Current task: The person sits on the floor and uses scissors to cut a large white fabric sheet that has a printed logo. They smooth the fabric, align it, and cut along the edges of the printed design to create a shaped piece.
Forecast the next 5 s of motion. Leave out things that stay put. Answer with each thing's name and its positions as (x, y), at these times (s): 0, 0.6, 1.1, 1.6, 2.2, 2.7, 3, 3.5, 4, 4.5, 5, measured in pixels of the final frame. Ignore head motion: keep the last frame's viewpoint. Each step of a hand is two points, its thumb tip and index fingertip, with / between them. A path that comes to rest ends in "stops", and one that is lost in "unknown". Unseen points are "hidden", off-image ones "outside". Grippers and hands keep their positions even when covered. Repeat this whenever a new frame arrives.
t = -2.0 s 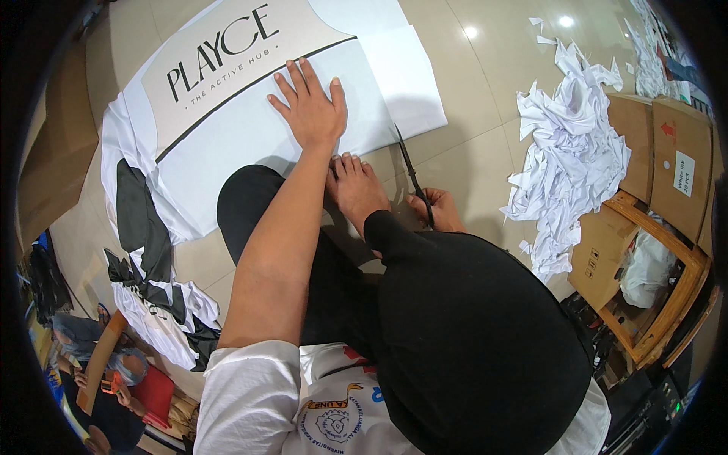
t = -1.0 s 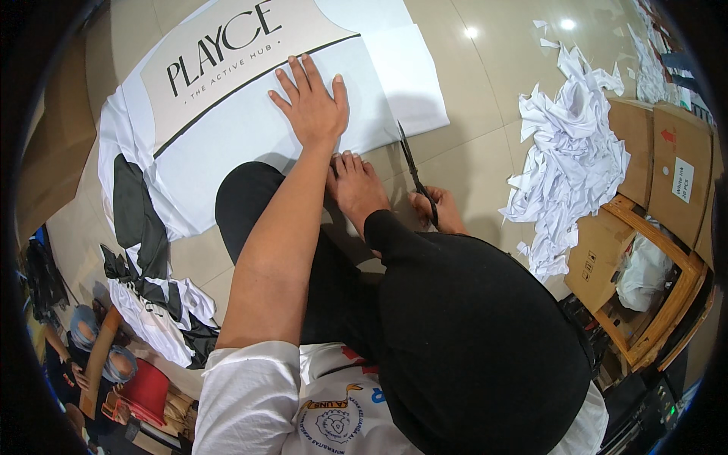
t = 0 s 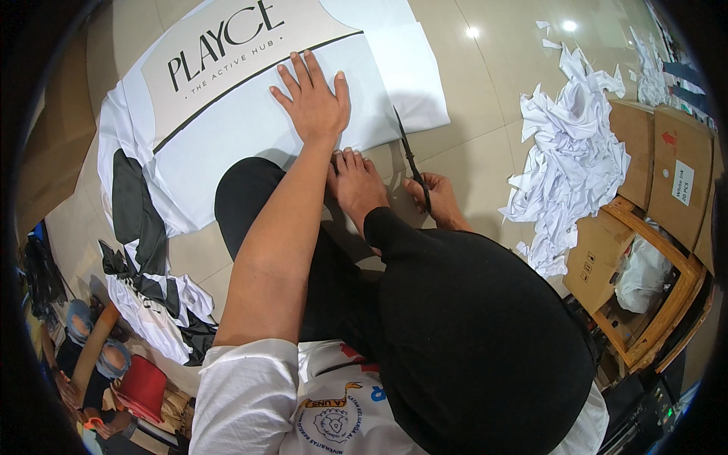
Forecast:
black scissors: (411, 158) (411, 159) (409, 157) (406, 146) (406, 147) (405, 135) (404, 135) (400, 125) (399, 124) (396, 113) (396, 115)
right hand: (356, 179)/(367, 189) (407, 186)/(414, 197) (405, 179)/(414, 192) (401, 171)/(410, 185) (403, 172)/(411, 185) (399, 158)/(408, 172) (398, 159)/(407, 172) (394, 150)/(405, 165) (392, 149)/(402, 160) (390, 135)/(400, 150) (390, 137)/(399, 150)

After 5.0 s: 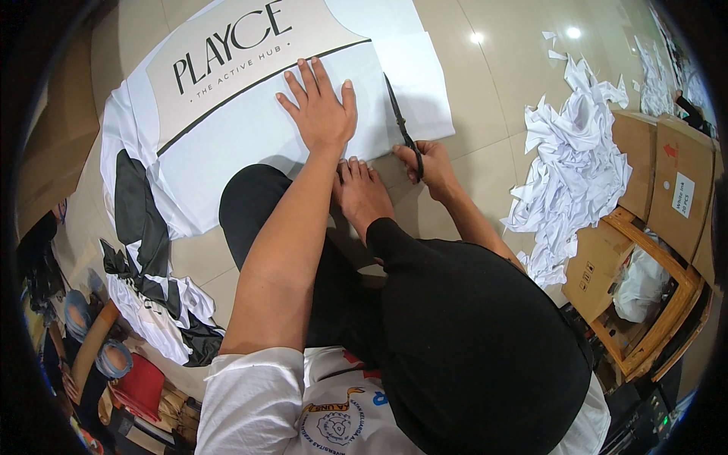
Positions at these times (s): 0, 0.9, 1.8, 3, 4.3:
black scissors: (402, 124) (399, 112) (396, 101) (391, 86) (407, 70)
right hand: (396, 147)/(404, 160) (392, 134)/(402, 147) (388, 124)/(399, 137) (386, 107)/(394, 119) (410, 91)/(427, 102)

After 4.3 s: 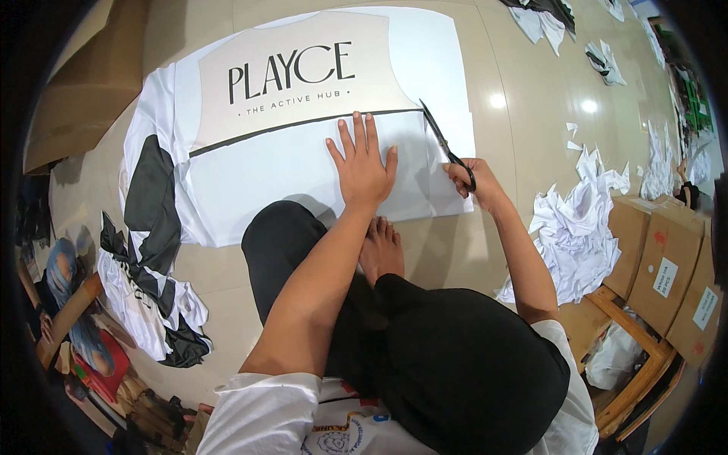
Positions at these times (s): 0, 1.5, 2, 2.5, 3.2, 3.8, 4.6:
black scissors: (445, 144) (459, 130) (458, 132) (457, 133) (452, 130) (445, 132) (441, 132)
right hand: (444, 166)/(455, 178) (470, 153)/(485, 155) (469, 155)/(483, 158) (466, 158)/(482, 161) (458, 152)/(474, 158) (453, 155)/(467, 163) (447, 155)/(461, 165)

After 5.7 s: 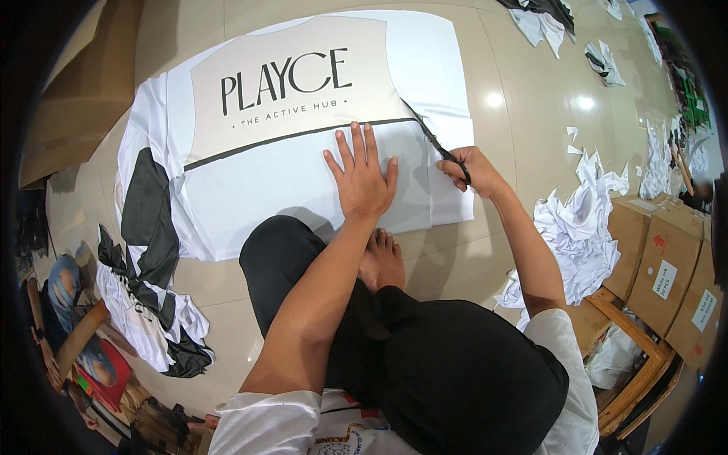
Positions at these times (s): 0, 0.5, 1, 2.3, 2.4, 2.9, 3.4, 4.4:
black scissors: (435, 140) (428, 133) (422, 133) (409, 124) (408, 125) (406, 125) (404, 120) (399, 114)
right hand: (438, 165)/(449, 172) (430, 157)/(443, 168) (422, 156)/(433, 167) (403, 145)/(413, 160) (402, 145)/(412, 160) (400, 148)/(408, 161) (396, 140)/(405, 156) (389, 133)/(395, 149)

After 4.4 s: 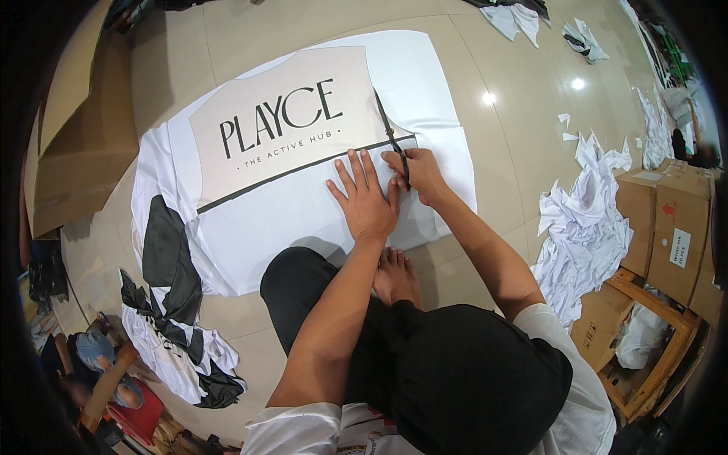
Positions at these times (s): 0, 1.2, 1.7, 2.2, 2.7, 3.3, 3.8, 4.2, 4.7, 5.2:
black scissors: (391, 134) (386, 126) (383, 117) (382, 116) (381, 108) (378, 107) (376, 98) (376, 97) (371, 88) (372, 84)
right hand: (386, 154)/(394, 169) (380, 148)/(389, 160) (376, 136)/(386, 151) (372, 135)/(381, 148) (370, 125)/(378, 139) (366, 125)/(375, 137) (365, 113)/(372, 127) (362, 114)/(369, 126) (359, 102)/(365, 114) (359, 98)/(365, 110)

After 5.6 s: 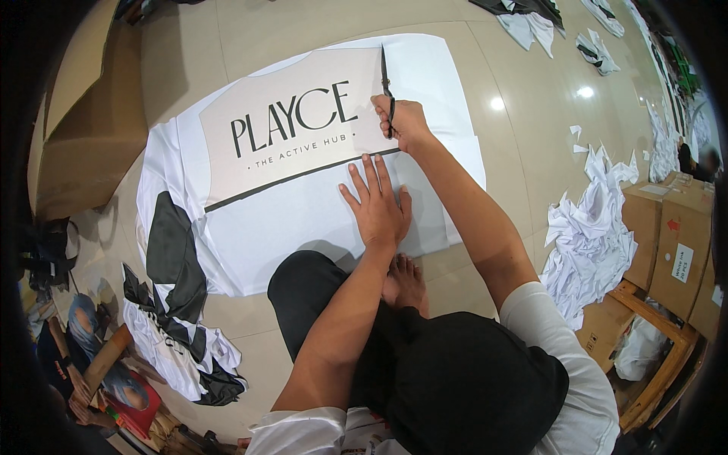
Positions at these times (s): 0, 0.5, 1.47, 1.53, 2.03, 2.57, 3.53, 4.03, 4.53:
black scissors: (387, 86) (388, 75) (503, 150) (514, 159) hidden hidden hidden hidden hidden
white fabric offcut strip: hidden (448, 124) (485, 198) (495, 208) hidden hidden hidden hidden hidden
right hand: (372, 100)/(377, 112) (373, 84)/(378, 98) (467, 152)/(475, 147) (439, 183)/(446, 171) (388, 243)/(391, 228) stops

